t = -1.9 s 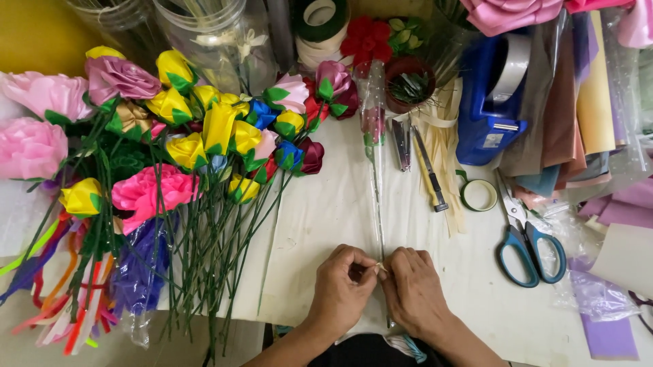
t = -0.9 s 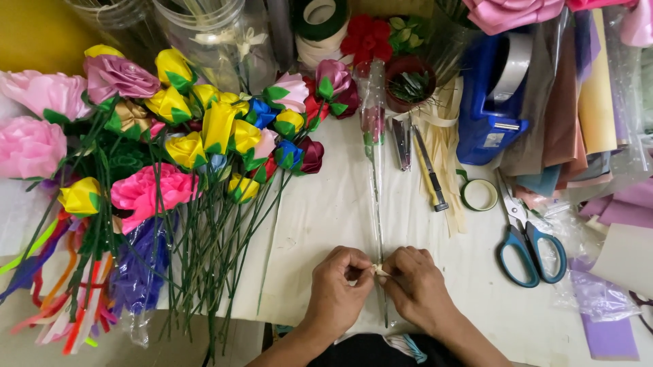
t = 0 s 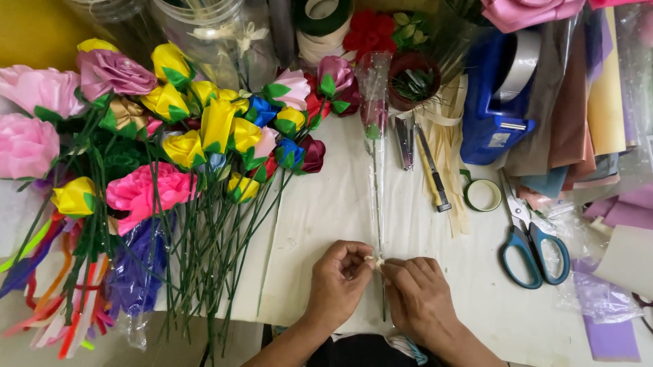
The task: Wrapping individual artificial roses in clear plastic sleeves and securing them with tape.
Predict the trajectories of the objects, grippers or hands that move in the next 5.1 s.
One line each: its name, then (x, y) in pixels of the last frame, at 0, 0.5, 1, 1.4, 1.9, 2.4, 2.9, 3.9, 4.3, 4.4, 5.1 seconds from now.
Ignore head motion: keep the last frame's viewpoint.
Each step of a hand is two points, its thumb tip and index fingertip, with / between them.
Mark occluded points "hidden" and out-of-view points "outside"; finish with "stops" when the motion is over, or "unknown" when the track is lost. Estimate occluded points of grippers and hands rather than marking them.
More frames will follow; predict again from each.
left hand: (374, 262)/(370, 252) (375, 266)/(370, 258) (375, 265)/(368, 256) (375, 265)/(366, 256) (376, 264)/(369, 254) (375, 263)/(370, 248) (374, 265)/(369, 247) (374, 266)/(375, 251) (379, 263)/(376, 251) (379, 263)/(379, 252) (380, 267)/(384, 256)
right hand: (391, 277)/(381, 268) (395, 267)/(386, 271) (390, 278)/(387, 271) (387, 274)/(390, 273) (395, 272)/(391, 274) (390, 276)/(386, 275) (388, 274)/(385, 270) (388, 268)/(387, 272) (396, 260)/(399, 267) (397, 259)/(401, 267) (400, 257)/(401, 261)

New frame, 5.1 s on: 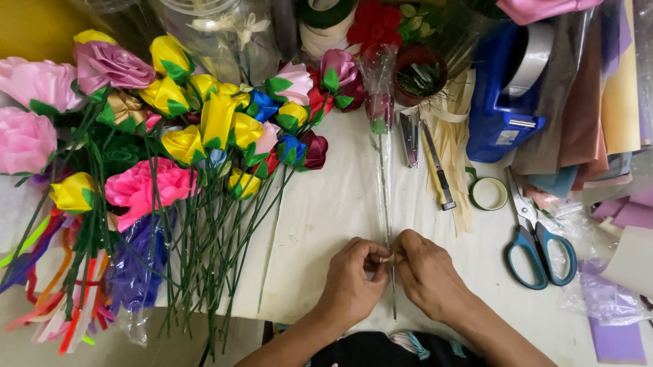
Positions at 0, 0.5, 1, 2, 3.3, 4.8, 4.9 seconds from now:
cream ribbon strip: (390, 259) (392, 260) (392, 260) (400, 262) (398, 264) (404, 272) (402, 273)
left hand: (383, 266)/(387, 255) (385, 258)/(389, 255) (377, 254)/(374, 249) (395, 265)/(384, 263) (388, 273)/(391, 251) (398, 258)/(387, 250) (395, 260)/(388, 251)
right hand: (403, 256)/(404, 260) (399, 262)/(408, 267) (404, 258)/(413, 267) (411, 249)/(414, 256) (422, 277)/(427, 268) (420, 267)/(418, 266) (414, 270)/(415, 267)

